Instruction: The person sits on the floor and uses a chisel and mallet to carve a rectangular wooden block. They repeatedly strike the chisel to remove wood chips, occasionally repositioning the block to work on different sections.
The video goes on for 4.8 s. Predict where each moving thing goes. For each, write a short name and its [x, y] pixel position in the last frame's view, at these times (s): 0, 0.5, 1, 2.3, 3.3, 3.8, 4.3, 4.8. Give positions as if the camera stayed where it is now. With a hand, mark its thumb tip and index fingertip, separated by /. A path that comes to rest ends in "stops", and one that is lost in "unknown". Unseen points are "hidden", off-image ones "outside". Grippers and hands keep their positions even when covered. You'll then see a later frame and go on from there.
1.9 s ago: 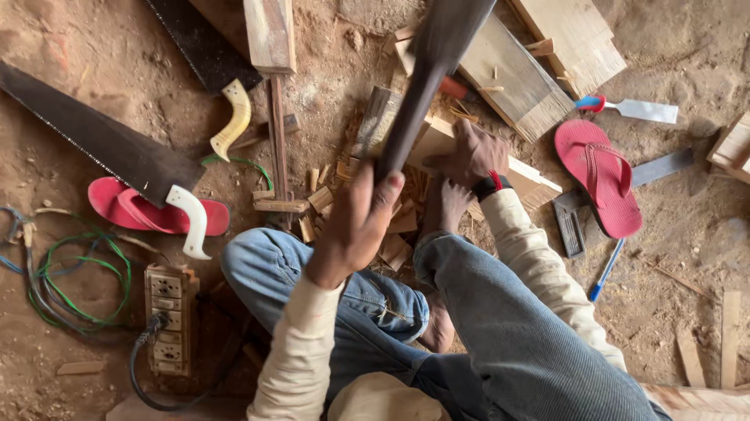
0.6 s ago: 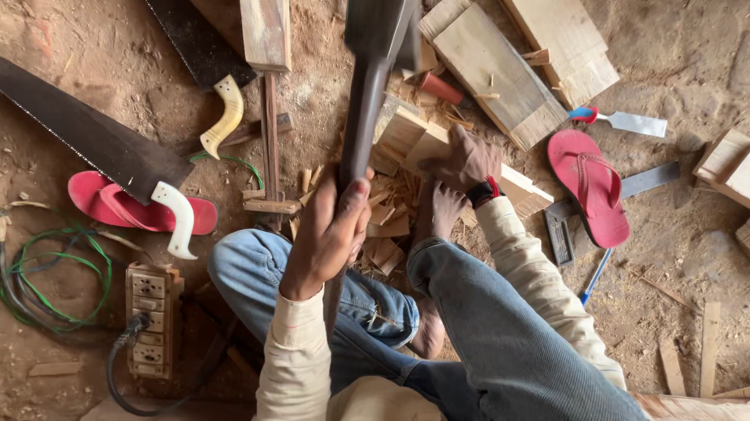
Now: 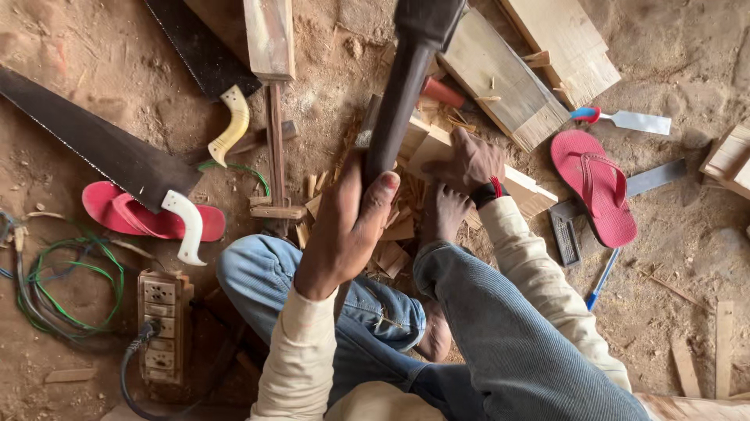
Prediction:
adze with dark handle: [394, 111] [378, 115] [370, 140] [369, 143] [362, 188] stops
light wooden block with tenon ends: [471, 164] [467, 163] [464, 164] [466, 165] [465, 153] [464, 154] [518, 146] [499, 131]
left hand: [383, 189]/[380, 189] [374, 175]/[380, 171] [368, 181]/[372, 188] [371, 184]/[374, 191] [371, 224]/[357, 227] [366, 224]/[355, 226] [373, 216]/[362, 215] [368, 213]/[360, 212]
right hand: [424, 171]/[458, 152] [422, 171]/[457, 151] [420, 168]/[455, 149] [421, 168]/[455, 145] [418, 151]/[434, 106] [412, 125]/[423, 117] [533, 130]/[538, 91] [586, 153]/[588, 139]

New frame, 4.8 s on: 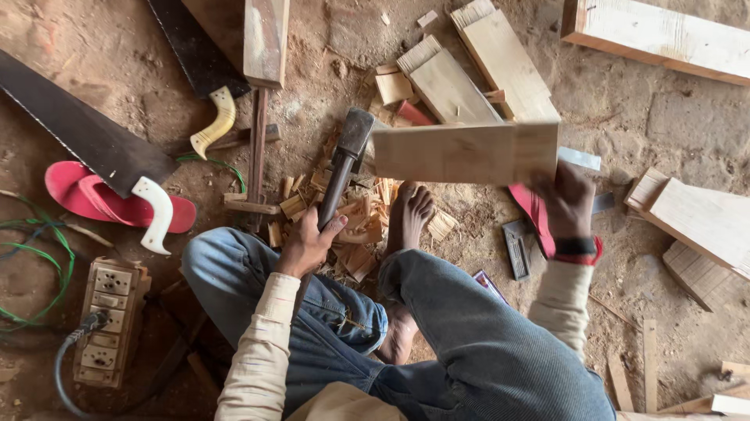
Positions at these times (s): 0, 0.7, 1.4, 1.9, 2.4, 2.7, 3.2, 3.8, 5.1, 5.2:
adze with dark handle: [334, 193] [341, 192] [343, 191] [343, 192] [341, 194] [341, 194] [342, 193] [339, 193] [370, 150] [365, 162]
light wooden block with tenon ends: [463, 153] [447, 173] [443, 203] [445, 203] [441, 200] [441, 199] [450, 166] [443, 174] [441, 189] [441, 185]
left hand: [340, 219]/[332, 219] [347, 223]/[332, 224] [348, 226]/[336, 218] [349, 227]/[340, 223] [347, 225]/[338, 225] [347, 224]/[338, 224] [349, 225]/[334, 225] [346, 225]/[337, 227] [363, 190]/[366, 200] [366, 189]/[368, 199]
right hand: [533, 176]/[535, 165] [424, 170]/[439, 135] [405, 200]/[416, 168] [418, 196]/[419, 180] [407, 195]/[411, 174] [404, 190]/[412, 170] [411, 163]/[431, 138] [393, 177]/[416, 145] [394, 189]/[420, 167] [393, 188]/[418, 165]

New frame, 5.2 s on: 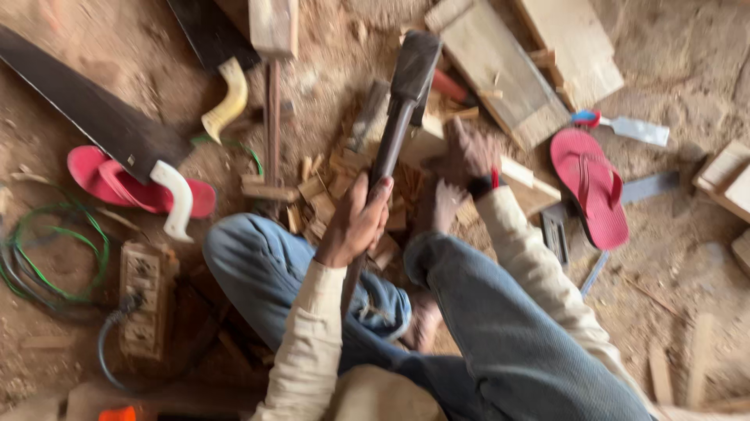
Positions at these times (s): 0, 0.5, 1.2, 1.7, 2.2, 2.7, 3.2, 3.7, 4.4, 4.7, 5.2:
adze with dark handle: [390, 146] [395, 149] [396, 116] [381, 141] [385, 174] [388, 152] [389, 126] [346, 164] [346, 162] [355, 165] [363, 166]
light wooden block with tenon ends: [475, 161] [477, 166] [473, 165] [472, 160] [475, 162] [475, 164] [476, 163] [465, 154] [471, 136] [471, 134] [473, 156]
left hand: [391, 178]/[393, 187] [393, 176]/[394, 184] [386, 169]/[391, 173] [377, 173]/[377, 169] [385, 190]/[384, 199] [379, 185]/[386, 187] [373, 180]/[379, 178] [346, 195]/[343, 202] [352, 192]/[346, 202] [357, 197]/[354, 206] [359, 195]/[359, 205]
right hand: [421, 165]/[450, 139] [422, 167]/[452, 139] [423, 164]/[453, 137] [422, 157]/[450, 129] [423, 164]/[451, 136] [423, 165]/[452, 135] [424, 166]/[454, 138] [429, 154]/[448, 118] [445, 144]/[447, 119] [430, 136]/[450, 90] [428, 161]/[457, 142]

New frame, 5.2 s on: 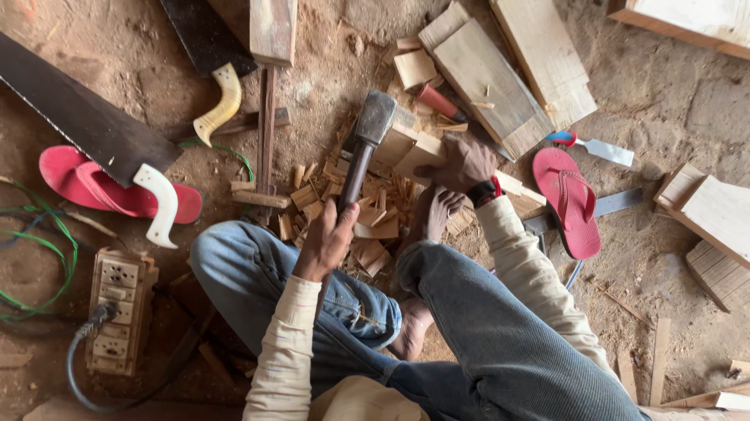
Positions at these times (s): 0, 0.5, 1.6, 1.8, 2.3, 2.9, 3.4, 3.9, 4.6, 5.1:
adze with dark handle: [356, 175] [352, 177] [389, 150] [401, 119] [411, 127] [386, 145] [379, 141] [380, 171] [380, 151] [376, 163]
left hand: [352, 204]/[350, 214] [352, 205]/[350, 212] [388, 180]/[386, 182] [392, 177]/[392, 174] [399, 178]/[396, 178] [380, 193]/[379, 194] [381, 174]/[384, 177] [379, 191]/[379, 188] [379, 178]/[380, 181] [375, 178]/[376, 182]

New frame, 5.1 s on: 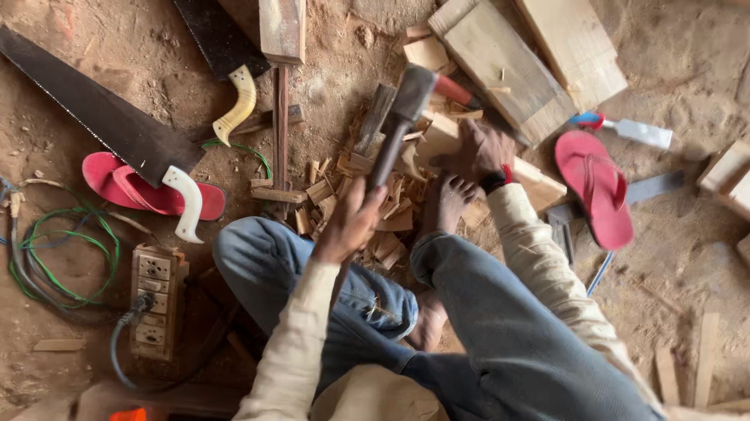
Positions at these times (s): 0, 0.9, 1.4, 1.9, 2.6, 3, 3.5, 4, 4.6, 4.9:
adze with dark handle: [387, 154] [379, 160] [403, 150] [404, 126] [393, 172] [393, 107] [378, 201] [357, 216] [360, 211] [361, 211]
light wooden block with tenon ends: [480, 161] [478, 159] [481, 164] [481, 164] [482, 166] [475, 159] [471, 153] [461, 159] outside outside
left hand: [385, 170]/[388, 174] [376, 191]/[377, 195] [398, 176]/[401, 186] [392, 172]/[399, 169] [390, 191]/[397, 189] [379, 170]/[386, 173] [372, 237]/[362, 231] [345, 255]/[331, 236] [353, 245]/[341, 229] [357, 244]/[344, 229]
right hand: [433, 161]/[467, 140] [429, 164]/[464, 143] [429, 165]/[463, 146] [429, 163]/[465, 144] [426, 162]/[461, 142] [431, 164]/[466, 144] [433, 156]/[450, 116] [410, 121]/[419, 97] [690, 163]/[715, 157] [680, 217]/[693, 217]

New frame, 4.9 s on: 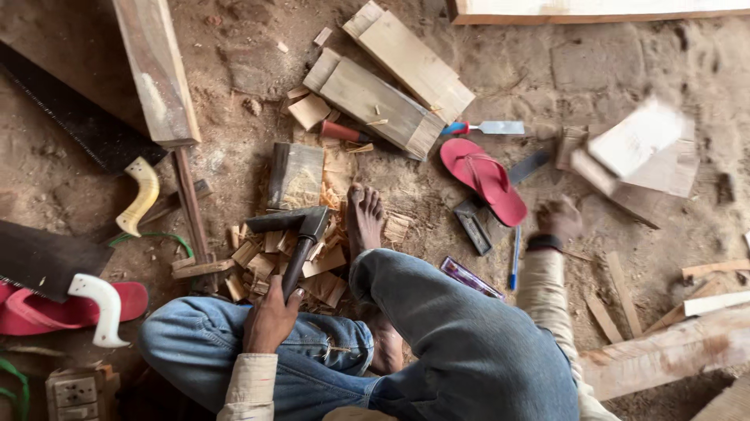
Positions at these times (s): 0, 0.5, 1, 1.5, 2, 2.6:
greyish wooden block with tenon ends: [374, 104] [358, 94] [347, 95] [373, 171] [368, 168] [374, 174]
left hand: [300, 293]/[283, 283] [302, 292]/[285, 281] [304, 289]/[285, 267] [308, 287]/[287, 266] [306, 289]/[290, 278] [304, 292]/[292, 283]
right hand: [559, 184]/[568, 182] [365, 124]/[381, 71] [352, 116]/[367, 73] [388, 162]/[387, 150] [358, 154]/[361, 142] [341, 182]/[355, 160]

